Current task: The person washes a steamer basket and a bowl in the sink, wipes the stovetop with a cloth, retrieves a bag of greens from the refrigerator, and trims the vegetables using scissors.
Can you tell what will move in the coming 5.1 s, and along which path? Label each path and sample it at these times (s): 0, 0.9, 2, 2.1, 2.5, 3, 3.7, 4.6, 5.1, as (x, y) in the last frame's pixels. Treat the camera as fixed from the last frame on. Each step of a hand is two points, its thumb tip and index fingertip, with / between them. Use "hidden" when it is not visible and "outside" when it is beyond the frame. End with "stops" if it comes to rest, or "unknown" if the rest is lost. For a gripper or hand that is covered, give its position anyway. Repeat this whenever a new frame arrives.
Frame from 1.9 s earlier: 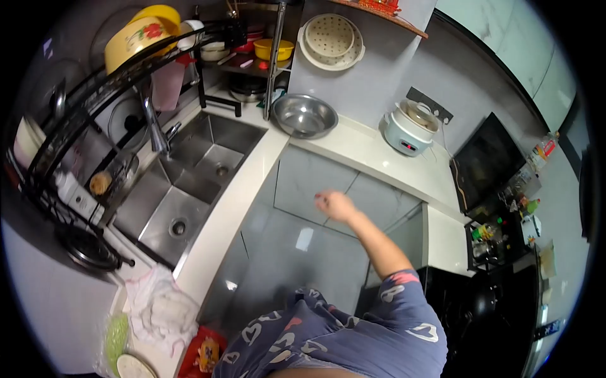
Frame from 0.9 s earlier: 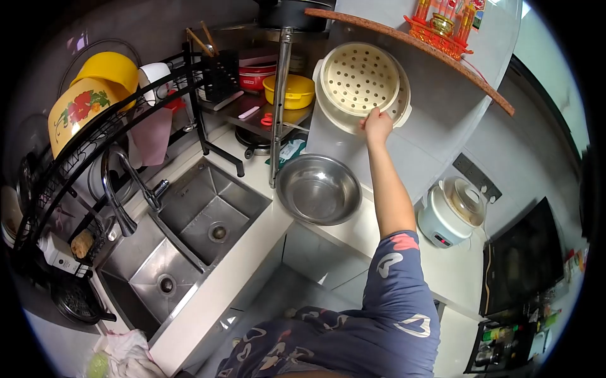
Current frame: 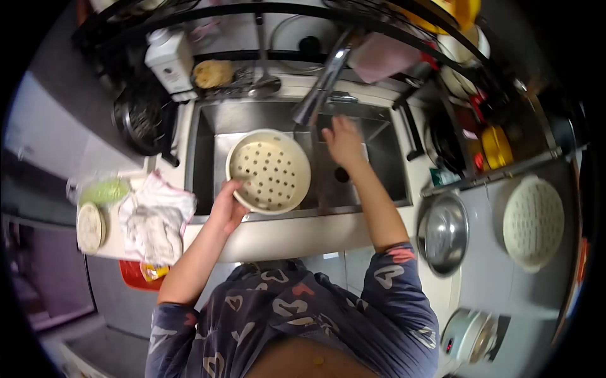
small round cream perforated steamer basket: (269, 172) (260, 148) (261, 163) (258, 169) (288, 152) (308, 166) (298, 193) (96, 322) (72, 339)
cream enamel bowl with red flower: (91, 228) (91, 228) (91, 228) (91, 228) (91, 228) (91, 228) (91, 228) (91, 228) (73, 239)
left hand: (241, 181)/(248, 176) (253, 166)/(258, 158) (176, 225)/(162, 213) (172, 231)/(162, 217) (174, 233)/(163, 219) (175, 233)/(165, 219) (162, 276)/(141, 262) (101, 346)/(101, 334) (77, 353)/(79, 354)
right hand: (326, 134)/(335, 121) (348, 116)/(356, 101) (291, 161)/(277, 156) (288, 163)/(273, 162) (321, 145)/(304, 143) (340, 148)/(325, 147) (337, 181)/(322, 174) (91, 240)/(100, 237) (77, 243)/(81, 238)

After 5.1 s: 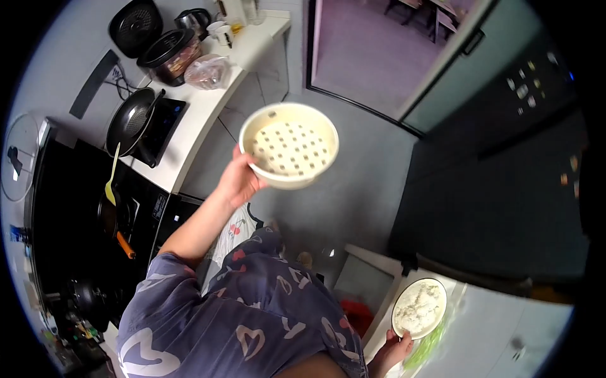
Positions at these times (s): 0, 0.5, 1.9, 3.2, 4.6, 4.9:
small round cream perforated steamer basket: (289, 146) (155, 38) (163, 46) (163, 46) hidden hidden
cream enamel bowl with red flower: (419, 308) (357, 108) (153, 45) (133, 61) (137, 111) (162, 226)
black rice cooker lid: (135, 26) (135, 26) (135, 26) (135, 26) (158, 39) (153, 45)
clump of cooked white rice: (418, 309) (358, 109) (166, 45) (163, 45) hidden hidden
left hand: (256, 160)/(253, 139) (147, 42)/(140, 48) (137, 56)/(133, 59) (131, 63)/(133, 69) (131, 111)/(138, 123) (171, 247)/(169, 244)
right hand: (409, 332)/(410, 326) (357, 116)/(356, 119) (168, 32)/(167, 33) (165, 38)/(165, 39) (181, 31)/(178, 26) (180, 34)/(177, 29)

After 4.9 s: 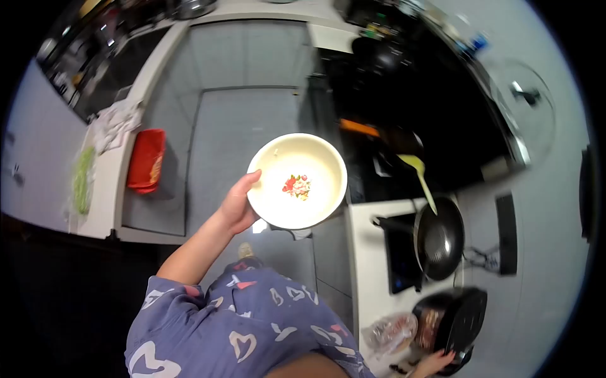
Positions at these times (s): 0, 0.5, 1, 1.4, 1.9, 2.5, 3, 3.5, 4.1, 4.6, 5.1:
cream enamel bowl with red flower: (296, 180) (190, 90) (138, 65) (112, 79) (121, 61) (123, 63) (124, 68) (123, 70) (121, 75) stops
yellow loofah sponge: hidden hidden (78, 83) (78, 83) (78, 83) (78, 83) (79, 83) (121, 76) hidden hidden hidden
left hand: (260, 170)/(279, 169) (166, 96)/(182, 96) (131, 72)/(137, 73) (111, 82)/(114, 84) (120, 64)/(119, 68) (124, 66)/(126, 66) (127, 70)/(127, 72) (126, 71)/(124, 76) (124, 77)/(120, 82) (124, 79)/(118, 84) (116, 78)/(114, 84)
right hand: (445, 348)/(453, 349) (459, 192)/(466, 193) (233, 28)/(231, 25) (139, 46)/(132, 45) (108, 41)/(105, 42) (119, 49)/(119, 50) (82, 70)/(76, 70) (118, 72)/(116, 70) (117, 78)/(113, 80) (119, 78)/(115, 79) (114, 83)/(116, 85)

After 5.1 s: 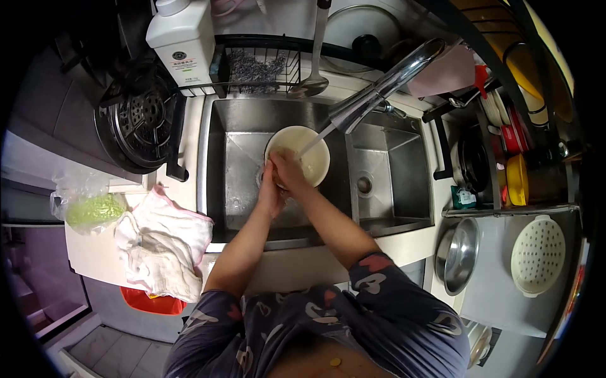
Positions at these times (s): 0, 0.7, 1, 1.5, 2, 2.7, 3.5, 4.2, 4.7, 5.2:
cream enamel bowl with red flower: (297, 158) (293, 165) (295, 164) (298, 152) (287, 170) (291, 177) (296, 173) (303, 168) (291, 191) hidden
yellow loofah sponge: hidden hidden hidden hidden (330, 176) (308, 141) (266, 77) (252, 63) stops
left hand: (278, 168)/(275, 157) (279, 183)/(274, 165) (283, 181)/(280, 159) (294, 170)/(283, 149) (255, 160)/(267, 156) (270, 161)/(279, 165) (321, 147)/(315, 132) (271, 164)/(272, 151) (255, 190)/(266, 185) (259, 229)/(257, 219)
right hand: (272, 161)/(275, 162) (281, 178)/(273, 173) (295, 166)/(293, 161) (295, 147)/(289, 144) (316, 172)/(315, 170) (290, 137)/(298, 137) (312, 74)/(283, 81) (392, 106)/(398, 103) (321, 198)/(311, 184) unknown

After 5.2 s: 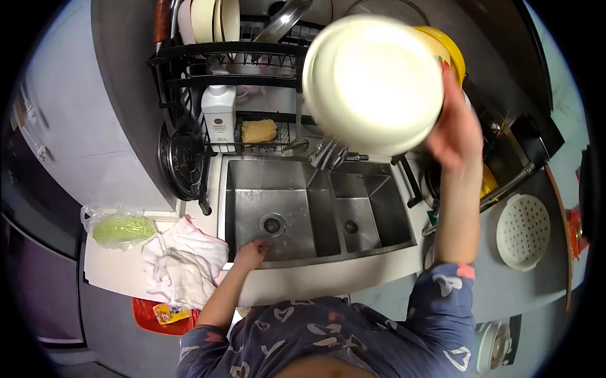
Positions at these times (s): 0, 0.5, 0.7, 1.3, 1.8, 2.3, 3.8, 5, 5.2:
cream enamel bowl with red flower: (373, 85) (329, 28) (327, 28) hidden hidden hidden hidden hidden hidden
round metal sink strainer: (273, 225) (273, 225) (273, 225) (273, 225) (273, 225) (250, 224) (136, 306) (151, 313) (153, 315)
left hand: (265, 250)/(263, 244) (263, 249)/(262, 242) (261, 246)/(261, 240) (204, 256)/(194, 245) (201, 255)/(195, 246) (193, 265)/(182, 256) outside outside outside
right hand: (439, 74)/(410, 65) (353, 3)/(345, 10) (351, 6)/(347, 13) (287, 225)/(288, 217) (278, 223)/(282, 214) (261, 226)/(263, 225) (143, 307)/(141, 301) (171, 325)/(169, 324) (163, 323)/(159, 321)

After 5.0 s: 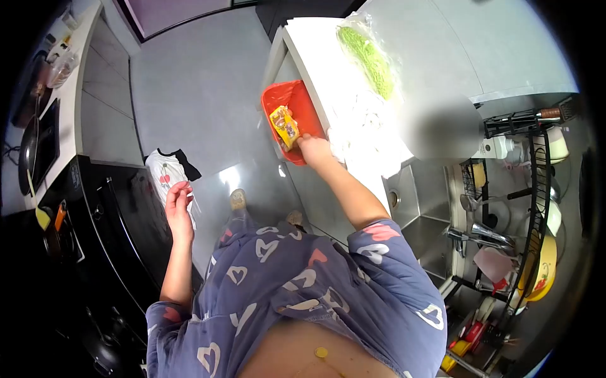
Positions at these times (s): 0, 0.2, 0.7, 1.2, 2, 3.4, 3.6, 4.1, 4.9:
white cloth with pink edging: (367, 132) (367, 132) (367, 132) (367, 132) (367, 132) (366, 137) (359, 133) (365, 173) (387, 266)
round metal sink strainer: (305, 111) (301, 113) (296, 116) (289, 136) (310, 110) (393, 199) stops
left hand: (183, 191)/(186, 183) (183, 180)/(187, 173) (190, 170)/(196, 164) (193, 165)/(199, 159) (219, 158)/(222, 153) (291, 197)/(294, 191) (267, 192)/(270, 186) (295, 166)/(299, 164) (355, 189)/(358, 184)
right hand: (305, 139)/(302, 135) (309, 130)/(308, 124) (310, 117)/(313, 115) (302, 136)/(302, 135) (322, 124)/(325, 120) (387, 145)/(400, 135) (375, 122)/(390, 114) (371, 188)/(389, 181) (401, 287)/(415, 279)

